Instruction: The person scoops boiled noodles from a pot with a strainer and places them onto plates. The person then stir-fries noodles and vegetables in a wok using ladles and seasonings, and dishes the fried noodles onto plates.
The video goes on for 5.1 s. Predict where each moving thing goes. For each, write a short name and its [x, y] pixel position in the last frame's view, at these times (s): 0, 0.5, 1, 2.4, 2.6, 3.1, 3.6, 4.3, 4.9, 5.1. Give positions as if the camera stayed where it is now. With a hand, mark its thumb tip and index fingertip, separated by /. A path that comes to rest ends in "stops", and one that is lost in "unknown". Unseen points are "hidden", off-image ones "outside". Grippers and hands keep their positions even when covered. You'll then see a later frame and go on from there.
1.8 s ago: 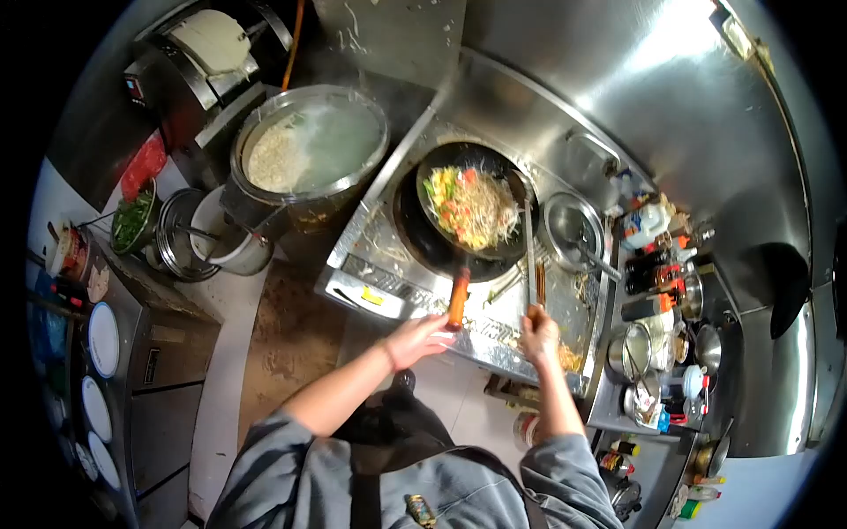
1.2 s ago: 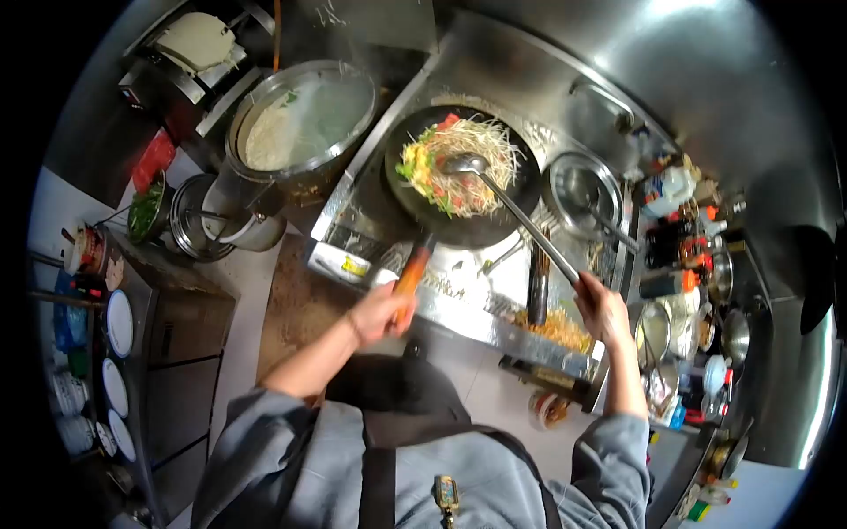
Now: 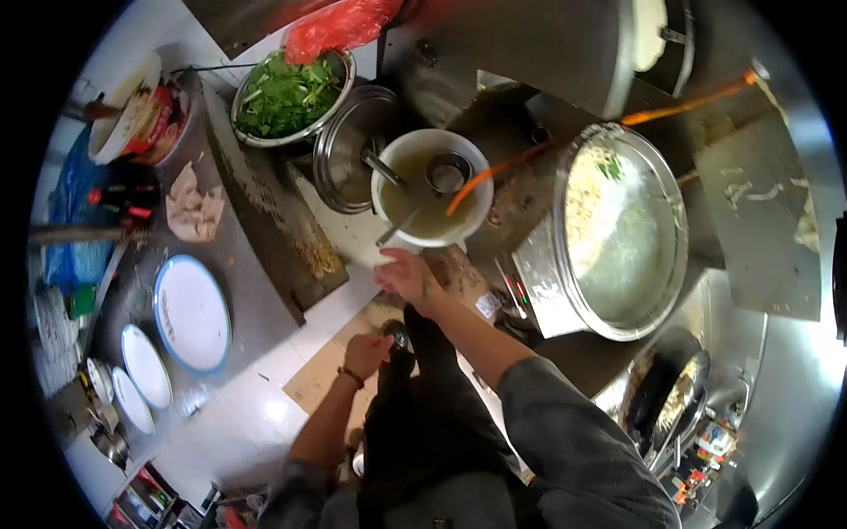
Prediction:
mesh strainer with steel handle: [388, 172] [389, 166] [435, 146] [674, 300] [693, 298] [641, 299] [637, 303] [700, 278] [641, 255] [629, 230]
deep steel ladle: [441, 180] [441, 180] [432, 185] [630, 195] [638, 185] [653, 154] [637, 165] [652, 161] [634, 153] [633, 149]
left hand: [393, 341]/[389, 347] [410, 232]/[408, 237] [403, 243]/[400, 247] [602, 306]/[594, 300] [596, 277]/[592, 260] [593, 291]/[598, 269] [555, 311]/[551, 288] [549, 290]/[543, 268] [588, 281]/[585, 259] [593, 279]/[591, 257]
right hand: [379, 268]/[378, 256] [390, 151]/[388, 153] [434, 228]/[443, 222] [700, 407]/[707, 394] [666, 423]/[672, 417] [608, 337]/[614, 343] [636, 387]/[631, 385] [646, 396]/[652, 396] [631, 335]/[634, 348] [609, 290]/[614, 296]

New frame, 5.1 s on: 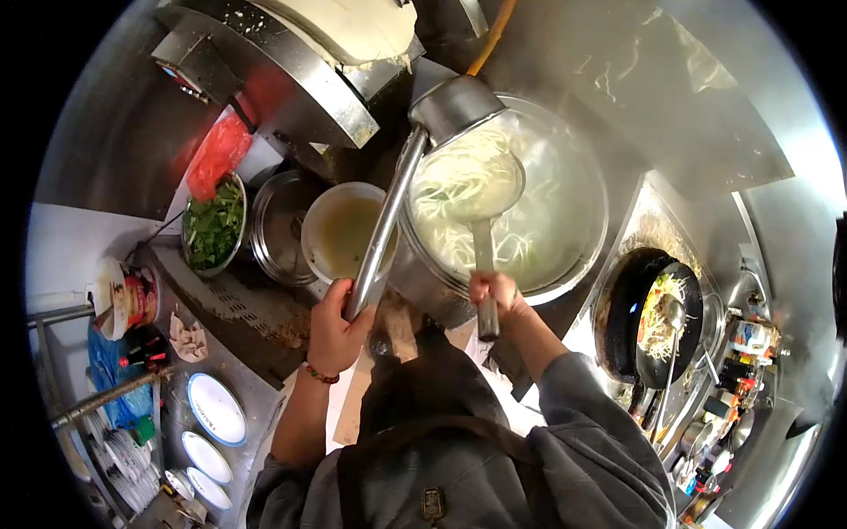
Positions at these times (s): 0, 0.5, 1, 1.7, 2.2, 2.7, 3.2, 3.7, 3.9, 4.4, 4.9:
mesh strainer with steel handle: [479, 205] [492, 210] [529, 243] [530, 235] [539, 266] [613, 232] [611, 254] [584, 258] [558, 272] [500, 285] [500, 265]
deep steel ladle: [437, 132] [448, 136] [461, 135] [432, 138] [433, 176] [467, 215] [824, 365] [747, 319] [565, 209] [507, 250] [551, 215]
portion of noodles with green leaves: hidden [490, 177] [530, 209] [529, 197] [528, 211] [482, 206] hidden [763, 324] [552, 245] [490, 269] [486, 251]
left hand: [369, 306]/[363, 289] [378, 313]/[370, 293] [367, 311]/[363, 295] [350, 302]/[341, 301] [404, 272]/[405, 263] [408, 292]/[426, 293] [242, 445]/[501, 452] [526, 418]/[514, 409] [431, 314]/[444, 258] [417, 350]/[423, 319] [448, 326]/[456, 323]
right hand: [473, 275]/[481, 278] [498, 271]/[505, 279] [529, 349]/[529, 354] [525, 357]/[523, 356] [522, 395]/[527, 388] [582, 374]/[593, 363] [569, 370]/[571, 372] [561, 360]/[555, 360] [549, 371]/[534, 363] [508, 406]/[493, 387] [528, 408]/[510, 383]

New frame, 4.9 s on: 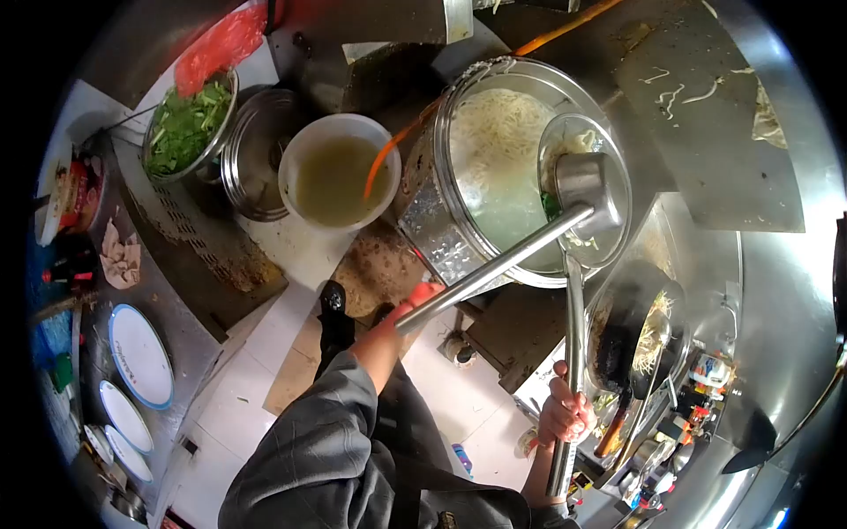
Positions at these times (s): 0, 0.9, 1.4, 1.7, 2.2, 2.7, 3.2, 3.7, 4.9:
mesh strainer with steel handle: [578, 225] [542, 226] [294, 184] [327, 183] [333, 181] [338, 161] [292, 176] [599, 278] [578, 294]
deep steel ladle: [577, 202] [510, 173] [171, 132] [208, 171] [268, 195] [230, 195] [238, 233] [521, 131] [592, 189]
portion of noodles with green leaves: [566, 205] [383, 181] [316, 179] [334, 190] [338, 182] [340, 142] [316, 146] [551, 189] [545, 222]
left hand: [436, 295]/[445, 294] [333, 357]/[327, 315] [151, 335]/[164, 310] [190, 324]/[205, 312] [231, 302]/[248, 298] [206, 307]/[220, 302] [219, 265]/[244, 261] [425, 251]/[422, 253] [486, 303]/[506, 252]
right hand: [585, 397]/[565, 366] [538, 437]/[518, 406] [334, 304]/[322, 301] [323, 243]/[322, 249] [334, 258]/[339, 257] [347, 311]/[354, 303] [336, 402]/[335, 388] [524, 473]/[523, 459] [553, 414]/[545, 409]

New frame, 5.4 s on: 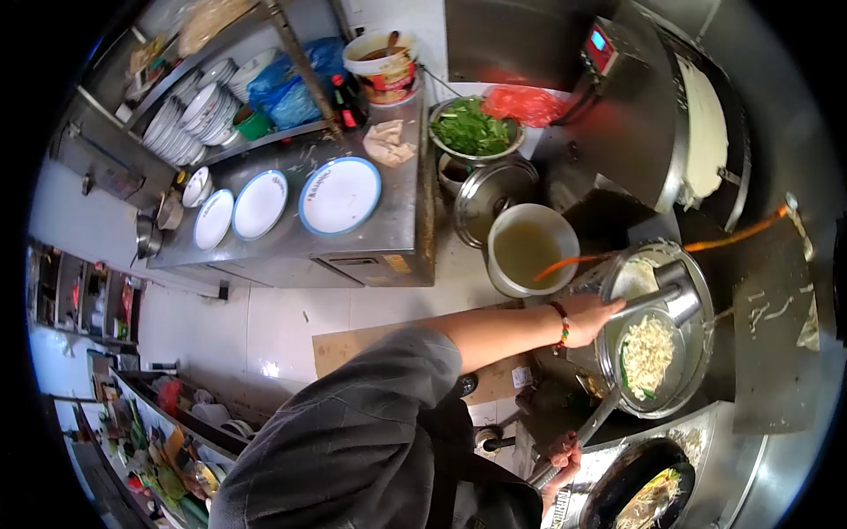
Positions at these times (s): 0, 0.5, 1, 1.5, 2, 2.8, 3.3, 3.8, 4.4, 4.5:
mesh strainer with steel handle: [638, 373] [610, 372] [386, 232] [290, 185] [297, 158] [663, 352] [670, 324] [675, 357] [675, 350] [680, 348]
deep steel ladle: [668, 294] [488, 219] [263, 144] [276, 165] [264, 163] [534, 194] [637, 262] [678, 249] [702, 249] [702, 248]
portion of noodles with green leaves: [646, 356] [633, 356] [459, 211] [355, 185] [341, 191] stops
portion of plain noodles: hidden hidden hidden hidden hidden hidden [684, 293] [705, 324] [688, 339] [690, 331]
left hand: [601, 324]/[618, 301] [383, 301]/[405, 266] [242, 252]/[241, 229] [264, 255]/[265, 238] [256, 256]/[255, 241] [409, 274]/[427, 258] [552, 303]/[558, 292] [593, 264]/[605, 262] [634, 263]/[637, 262] [642, 270]/[643, 267]
right hand: [578, 443]/[575, 435] [572, 422]/[565, 418] [368, 404]/[367, 386] [280, 299]/[291, 292] [293, 306]/[308, 298] [615, 397]/[612, 406] [638, 384]/[635, 383] [590, 403]/[595, 403] [616, 397]/[616, 399] [630, 405]/[631, 400]

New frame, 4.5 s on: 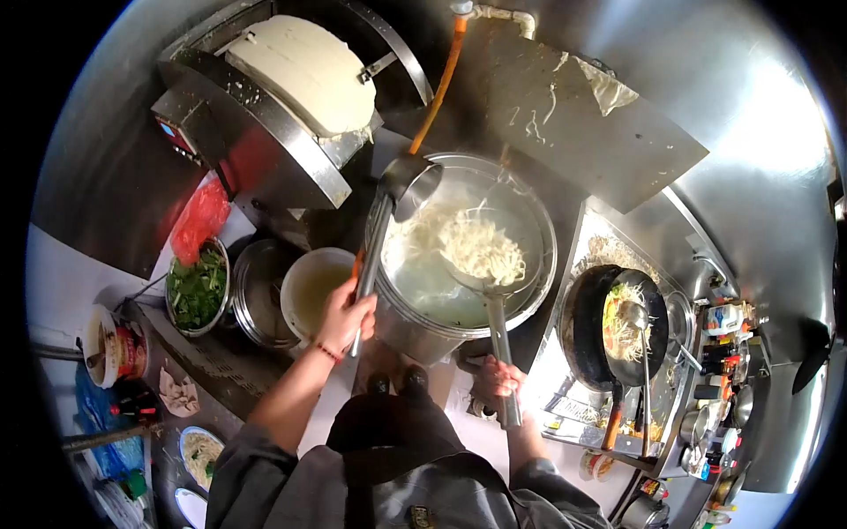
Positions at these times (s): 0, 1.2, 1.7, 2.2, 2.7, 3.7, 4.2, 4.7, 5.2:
mesh strainer with steel handle: [490, 271] [542, 267] [503, 262] [425, 323] [281, 332] [327, 301] [309, 309] [271, 354] [433, 347]
deep steel ladle: [402, 196] [460, 218] [489, 218] [285, 309] [228, 346] [271, 352] [263, 368] [262, 385] [346, 302]
portion of plain noodles: [482, 247] [468, 202] [496, 252] [417, 305] [268, 324] [322, 288] [298, 286] [256, 334] [420, 317]
left hand: [374, 299]/[374, 292] [384, 305]/[391, 314] [424, 327]/[429, 278] [296, 437]/[288, 404] [243, 418]/[244, 415] [271, 433]/[273, 426] [255, 441]/[265, 430] [259, 412]/[266, 403] [348, 398]/[355, 376]
right hand: [504, 363]/[499, 361] [529, 377]/[533, 373] [529, 373]/[519, 369] [448, 433]/[440, 423] [338, 415]/[331, 412] [342, 363]/[345, 361] [341, 403]/[344, 394] [329, 465]/[330, 457] [470, 493]/[472, 482]

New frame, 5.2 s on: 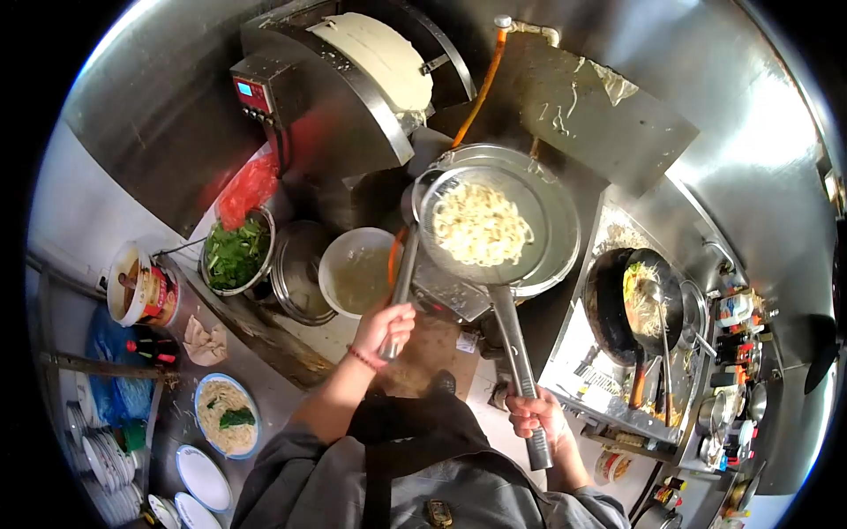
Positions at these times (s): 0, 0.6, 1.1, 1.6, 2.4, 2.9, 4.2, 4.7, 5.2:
mesh strainer with steel handle: [490, 251] [548, 267] [534, 273] [524, 278] [208, 509] outside [481, 252] [489, 214] [534, 207]
deep steel ladle: [416, 218] [505, 188] [497, 203] [464, 244] [174, 526] [181, 528] [360, 261] [407, 222] [444, 183]
portion of plain noodles: [480, 224] [543, 247] [522, 256] [515, 265] [197, 475] [195, 519] [218, 463] [218, 463] hidden
portion of plain noodles: hidden hidden hidden hidden hidden hidden hidden [483, 190] [526, 177]
left hand: [404, 308]/[412, 291] [468, 281]/[461, 246] [469, 297]/[463, 258] [447, 348]/[439, 304] outside outside [346, 396]/[342, 372] [371, 341]/[371, 317] [375, 299]/[381, 274]
right hand: [520, 404]/[520, 395] [567, 369]/[566, 369] [564, 368]/[557, 369] [560, 365]/[550, 367] outside outside [489, 286]/[496, 291] [497, 278]/[499, 279] [547, 322]/[547, 318]

